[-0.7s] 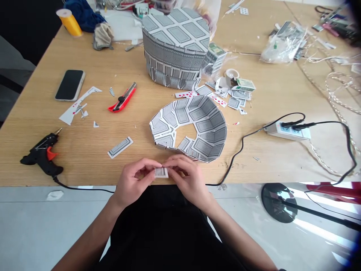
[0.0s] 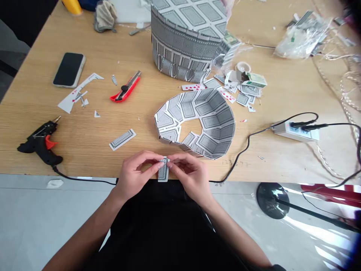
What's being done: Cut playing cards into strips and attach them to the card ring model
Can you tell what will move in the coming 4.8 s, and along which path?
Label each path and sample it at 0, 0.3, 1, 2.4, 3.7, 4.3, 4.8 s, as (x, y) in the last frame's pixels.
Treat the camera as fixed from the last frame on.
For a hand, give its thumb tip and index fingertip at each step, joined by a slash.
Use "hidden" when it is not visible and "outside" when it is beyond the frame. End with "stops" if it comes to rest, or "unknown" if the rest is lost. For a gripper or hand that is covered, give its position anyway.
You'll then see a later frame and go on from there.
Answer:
left hand: (162, 163)/(164, 160) (163, 162)/(163, 158) (162, 162)/(166, 159) (164, 162)/(166, 160) (162, 162)/(165, 166) (161, 162)/(161, 168) (157, 168)/(162, 165)
right hand: (167, 164)/(168, 159) (165, 165)/(166, 158) (165, 165)/(164, 156) (168, 163)/(166, 160) (166, 164)/(168, 167) (165, 164)/(169, 175) (174, 154)/(173, 163)

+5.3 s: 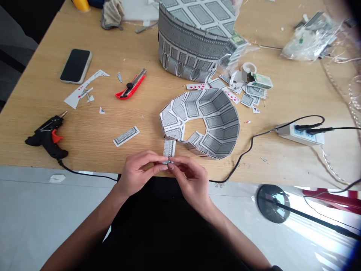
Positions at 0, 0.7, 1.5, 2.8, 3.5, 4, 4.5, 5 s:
narrow playing-card strip: (169, 151) (170, 150) (169, 153) (175, 158) (170, 151) (167, 142) (177, 136) (181, 138)
open playing-card ring model: (200, 123) (200, 123) (200, 123) (200, 123) (200, 123) (204, 118) stops
left hand: (165, 166)/(169, 160) (164, 163)/(169, 157) (162, 162)/(169, 160) (168, 169)/(171, 165) (163, 150)/(165, 146) (160, 138)/(160, 132) (176, 126)/(178, 121) (182, 127)/(186, 122)
right hand: (169, 167)/(169, 160) (171, 164)/(168, 157) (172, 164)/(166, 158) (175, 164)/(181, 149) (199, 158)/(203, 146) (203, 148)/(204, 144) (203, 147)/(203, 143) (202, 146)/(201, 142)

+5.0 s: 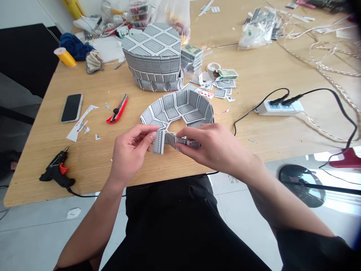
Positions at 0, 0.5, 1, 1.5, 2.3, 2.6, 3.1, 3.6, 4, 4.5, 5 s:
narrow playing-card strip: (159, 142) (158, 140) (155, 141) (157, 141) (154, 138) (151, 136) (152, 136) (151, 131) (144, 84) (142, 130) (152, 149)
open playing-card ring model: (178, 119) (178, 119) (176, 118) (176, 118) (176, 118) (176, 117) (175, 115) (175, 114) (184, 85) (190, 128) (185, 140)
left hand: (157, 133)/(160, 128) (160, 140)/(160, 128) (155, 135)/(156, 128) (154, 136)/(158, 129) (155, 139)/(161, 126) (165, 144)/(160, 119) (164, 141)/(161, 121) (164, 138)/(159, 113) (173, 112)/(155, 68) (160, 125)/(162, 133) (147, 153)/(151, 145)
right hand: (179, 144)/(180, 141) (177, 141)/(177, 139) (174, 142)/(176, 140) (174, 143)/(176, 141) (174, 141)/(173, 137) (174, 138)/(172, 134) (173, 136)/(171, 132) (174, 131)/(174, 129) (170, 30)/(182, 49) (118, 106)/(142, 103) (138, 121)/(142, 124)

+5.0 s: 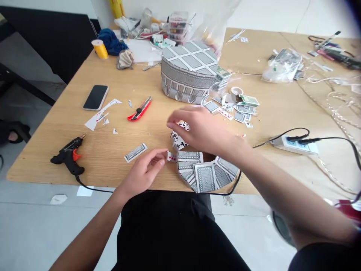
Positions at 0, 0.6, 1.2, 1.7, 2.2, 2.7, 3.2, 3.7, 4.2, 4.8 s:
narrow playing-card strip: (171, 157) (177, 156) (178, 155) (178, 156) (179, 154) stops
left hand: (167, 160)/(169, 152) (180, 153)/(176, 154) (180, 154)/(177, 154) (180, 155)/(177, 154) (180, 155)/(177, 154) (177, 156)/(174, 155) (179, 153)/(175, 156) (178, 154)/(173, 149) (179, 156)/(174, 151) (176, 156)/(166, 162)
right hand: (168, 127)/(169, 130) (183, 158)/(179, 156) (184, 158)/(177, 156) (184, 158)/(180, 155) (183, 157)/(182, 152) (181, 156)/(179, 154) stops

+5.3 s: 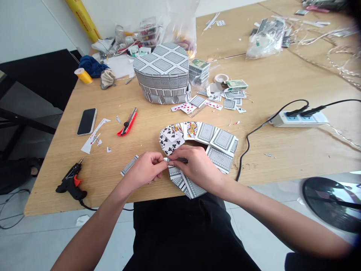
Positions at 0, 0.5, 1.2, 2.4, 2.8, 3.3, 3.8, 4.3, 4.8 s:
narrow playing-card strip: (167, 160) (166, 161) (168, 162) (168, 161) (171, 164) stops
open playing-card ring model: (198, 157) (198, 158) (197, 158) (198, 158) (195, 157) (187, 157) stops
left hand: (168, 165)/(160, 170) (167, 169)/(159, 171) (166, 162)/(159, 173) (170, 165)/(164, 173) (175, 165)/(169, 169) (170, 171)/(172, 163) (171, 171)/(172, 166) stops
right hand: (171, 162)/(168, 163) (171, 163)/(167, 164) (171, 163)/(166, 164) (173, 162)/(168, 164) (174, 160)/(174, 159) (170, 161)/(176, 163) (171, 162)/(176, 164) stops

